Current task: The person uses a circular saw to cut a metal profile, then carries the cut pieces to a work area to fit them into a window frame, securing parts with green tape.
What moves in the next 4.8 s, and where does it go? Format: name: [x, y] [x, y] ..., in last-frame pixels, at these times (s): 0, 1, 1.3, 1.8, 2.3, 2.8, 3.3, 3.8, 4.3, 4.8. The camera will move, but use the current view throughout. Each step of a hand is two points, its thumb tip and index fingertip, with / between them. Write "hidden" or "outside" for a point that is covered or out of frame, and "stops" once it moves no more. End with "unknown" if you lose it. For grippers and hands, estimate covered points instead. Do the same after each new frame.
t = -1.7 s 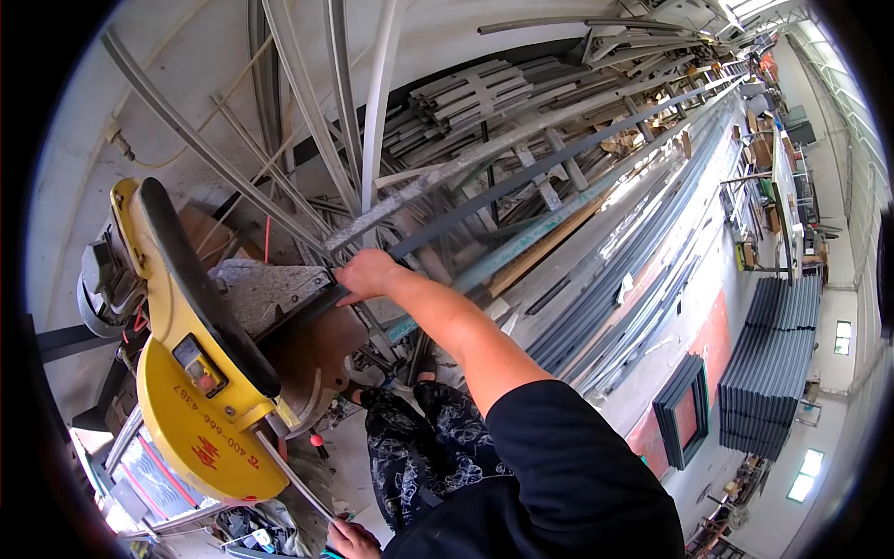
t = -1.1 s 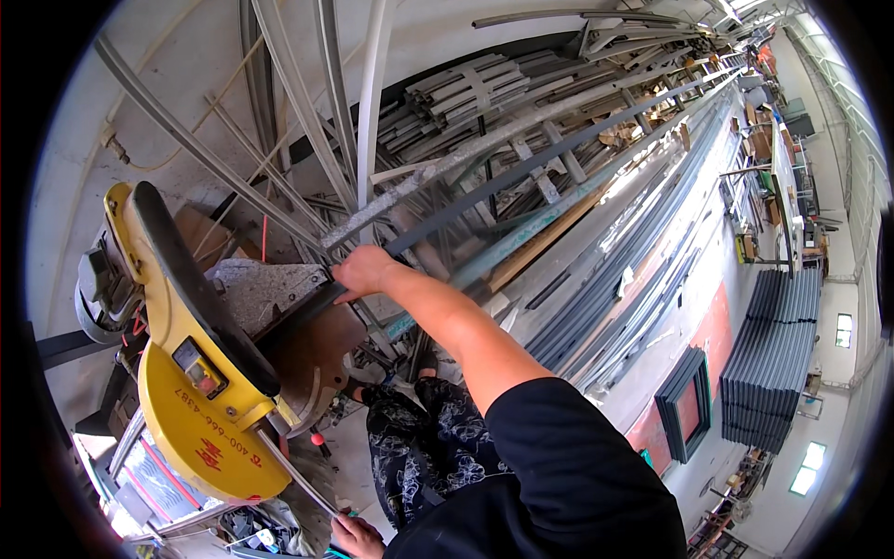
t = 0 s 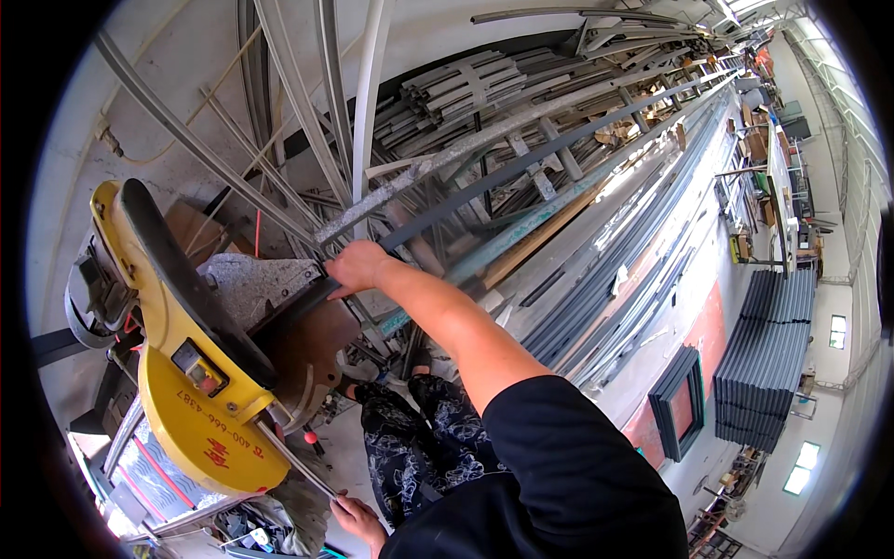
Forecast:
yellow circular saw head with lever handle: [200, 389] [132, 370] [129, 372] [116, 369] [136, 377] stops
full-length dark gray metal profile: [511, 169] [308, 479] [469, 488] hidden hidden hidden hidden hidden hidden [256, 377]
right hand: [334, 300]/[345, 274] [344, 289]/[354, 259] [347, 284]/[356, 255] [327, 395]/[308, 375] [251, 376]/[253, 369] [247, 405]/[236, 390] [321, 441]/[322, 438] [349, 388]/[354, 381] [382, 243]/[385, 225] [348, 316]/[340, 301]

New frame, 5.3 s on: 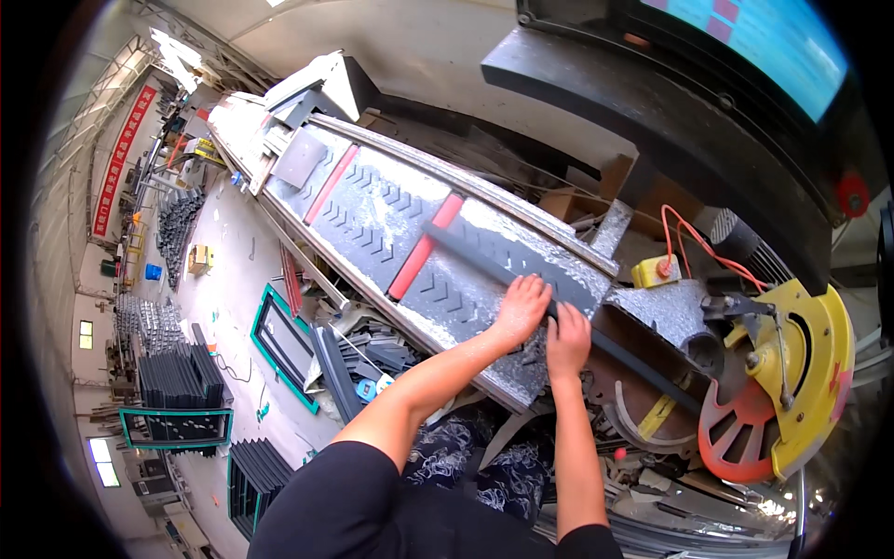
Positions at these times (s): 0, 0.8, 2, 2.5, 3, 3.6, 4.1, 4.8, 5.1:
yellow circular saw head with lever handle: [792, 377] [792, 377] [792, 377] [785, 376] [722, 403] [710, 372] [705, 359] [760, 391] [786, 373]
full-length dark gray metal profile: [615, 351] [488, 272] [751, 356] [683, 378] [733, 399] hidden [783, 466] hidden hidden
long cut dark gray metal profile: hidden hidden hidden hidden hidden hidden hidden [486, 246] [449, 307]
left hand: [541, 307]/[549, 287] [490, 262]/[488, 261] [583, 313]/[588, 301] [586, 317]/[586, 307] [592, 306]/[591, 303] [572, 299]/[575, 288] [569, 291]/[574, 279] [572, 323]/[574, 312] [536, 396]/[538, 389]
right hand: [556, 324]/[565, 308] [656, 369]/[642, 373] [659, 368]/[654, 364] [772, 558]/[794, 522] [623, 538]/[635, 534] [614, 517]/[618, 520] [610, 501]/[616, 504] [712, 557]/[725, 553] unknown

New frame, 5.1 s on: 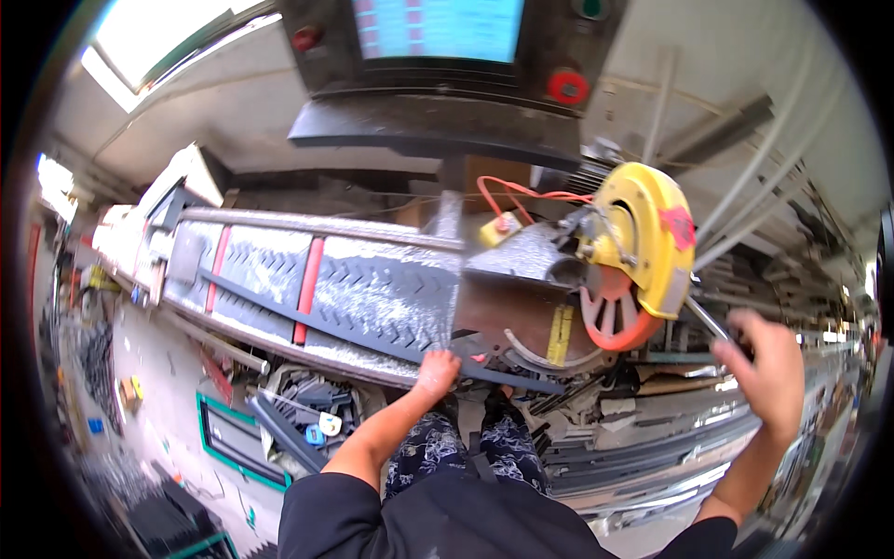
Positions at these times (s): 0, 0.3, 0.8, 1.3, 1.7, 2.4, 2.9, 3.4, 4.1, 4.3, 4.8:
full-length dark gray metal profile: hidden hidden hidden hidden [527, 311] [395, 282] [364, 266] [340, 263] [324, 260] stops
long cut dark gray metal profile: [356, 337] [350, 363] [353, 355] [353, 364] [358, 368] [350, 354] [350, 354] [350, 354] [348, 325] [352, 319] [328, 310]
left hand: [455, 372]/[453, 366] [456, 384]/[455, 376] [456, 387]/[454, 364] [475, 395]/[468, 384] [480, 379]/[475, 370] [420, 399]/[413, 391] [401, 391]/[397, 382] [381, 404]/[377, 398] [343, 449]/[328, 453] [343, 446]/[330, 453] [347, 448]/[339, 455]
right hand: [722, 345]/[737, 326] [737, 348]/[746, 327] [679, 307]/[681, 300] [650, 313]/[653, 304] [589, 320]/[592, 317] [525, 328]/[527, 301] [513, 306]/[514, 296] [493, 302]/[494, 288] [416, 371]/[421, 350] [424, 367]/[432, 358] [452, 409]/[456, 399]

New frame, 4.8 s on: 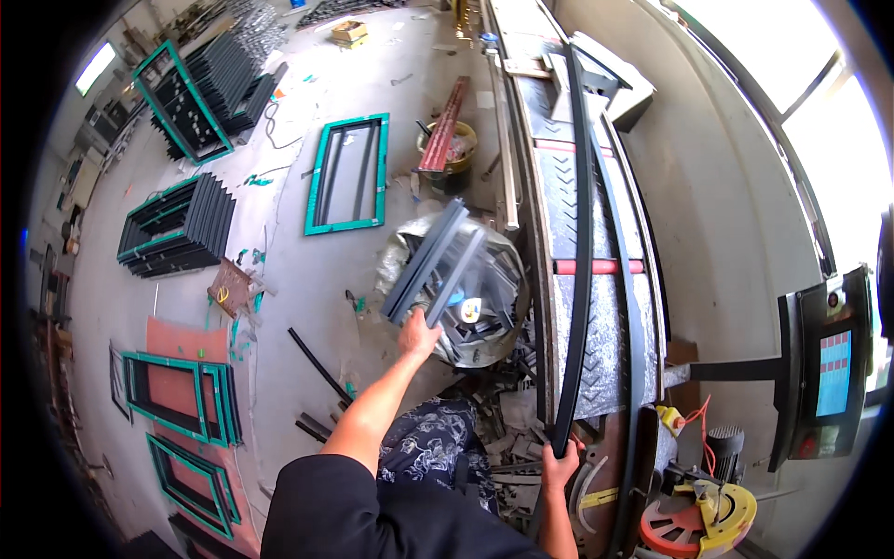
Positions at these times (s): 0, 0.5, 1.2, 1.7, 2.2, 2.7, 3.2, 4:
long cut dark gray metal profile: [583, 286] [533, 262] [536, 249] [513, 184] [324, 186] [235, 280] [232, 300] [197, 307]
bunch of short dark gray metal profiles: [423, 260] [423, 260] [438, 244] [424, 248] [260, 378] [203, 440] [198, 424] [173, 414]
short gray metal profile strip: [455, 278] [409, 313] [439, 248] [424, 244] [243, 366] [182, 434] [182, 416] [159, 407]
left hand: [438, 328]/[424, 318] [394, 362]/[385, 356] [432, 300]/[416, 278] [428, 293]/[413, 283] [270, 389]/[279, 383] [209, 437]/[219, 434] [201, 422]/[210, 418] [171, 411]/[180, 407]
right hand: [550, 441]/[559, 441] [497, 393]/[504, 395] [476, 415]/[490, 410] [487, 370]/[514, 359] [388, 314]/[394, 304] [256, 321]/[261, 314] [216, 311]/[222, 304] [178, 315]/[180, 312]

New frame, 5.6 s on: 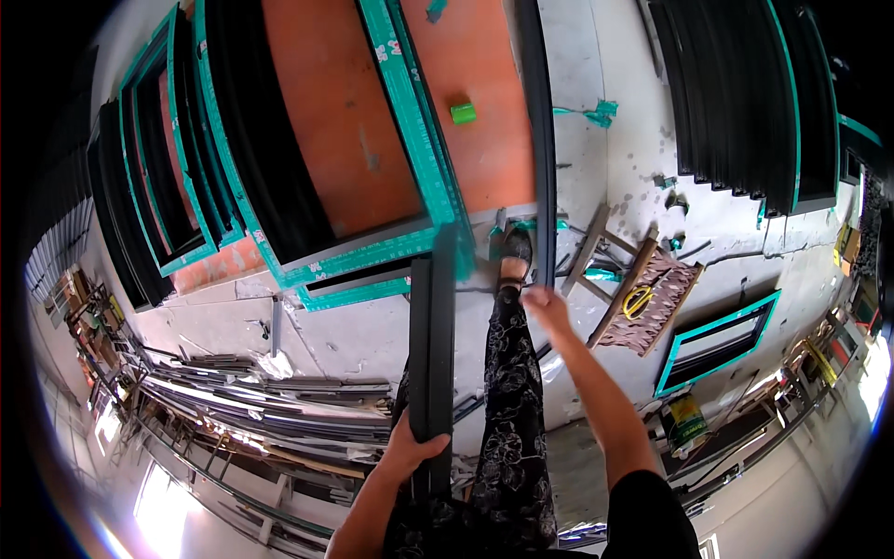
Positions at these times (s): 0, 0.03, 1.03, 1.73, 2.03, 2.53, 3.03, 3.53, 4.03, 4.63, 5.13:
bunch of short dark gray metal profiles: [427, 370] [430, 370] [375, 425] [816, 207] hidden hidden hidden hidden outside outside outside
short gray metal profile strip: [443, 356] [445, 356] [338, 367] [135, 94] hidden hidden hidden hidden outside outside hidden
short gray metal profile strip: hidden hidden [333, 371] [127, 114] hidden hidden hidden hidden outside outside hidden
long black window frame with green tape: [328, 112] [328, 112] [328, 112] [328, 112] [328, 112] [328, 112] [328, 112] [328, 112] [328, 112] [328, 112] [392, 10]
left hand: [450, 436]/[436, 403] [450, 435]/[436, 402] [340, 438]/[354, 449] [153, 355]/[201, 371] unknown
right hand: [531, 297]/[535, 291] [512, 310]/[514, 304] [370, 427]/[362, 389] [774, 98]/[733, 128] unknown

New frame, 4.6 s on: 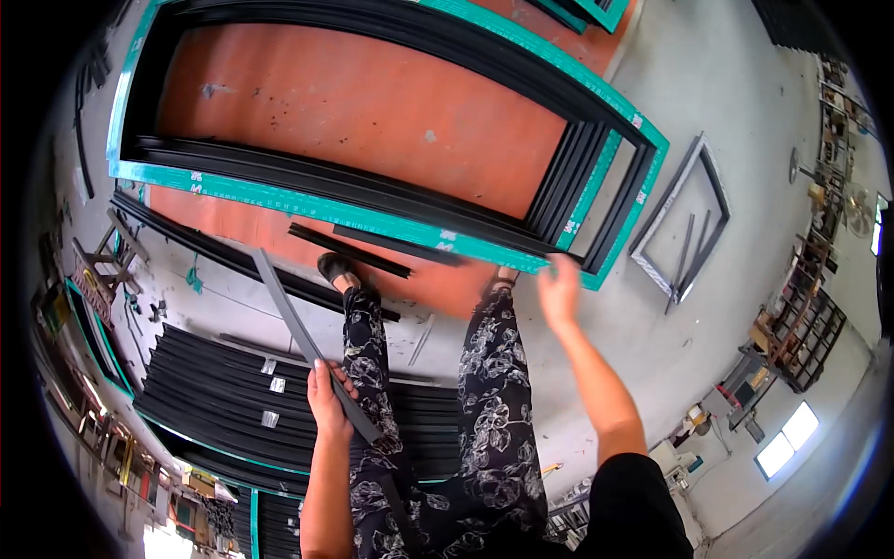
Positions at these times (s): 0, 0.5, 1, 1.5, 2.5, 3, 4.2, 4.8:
short gray metal profile strip: [311, 352] [407, 359] [374, 341] [393, 291] [447, 298] [537, 232] [556, 172] [551, 172]
short gray metal profile strip: [309, 354] [405, 361] [371, 343] [391, 293] [373, 278] [419, 305] hidden hidden
long black window frame with green tape: [384, 119] [386, 148] [372, 130] [376, 131] [400, 144] [400, 144] [400, 144] [404, 151]
left hand: [317, 360]/[333, 367] [422, 376]/[429, 384] [388, 358]/[397, 367] [408, 320]/[412, 328] [388, 303]/[406, 296] [416, 301]/[424, 309] [521, 231]/[515, 222] [520, 226]/[514, 218]
right hand: [544, 268]/[554, 256] [610, 251]/[625, 244] [555, 256]/[570, 251] [531, 233]/[550, 232] [456, 337]/[463, 331] [538, 236]/[537, 245] [547, 190]/[552, 195] [553, 204]/[565, 209]

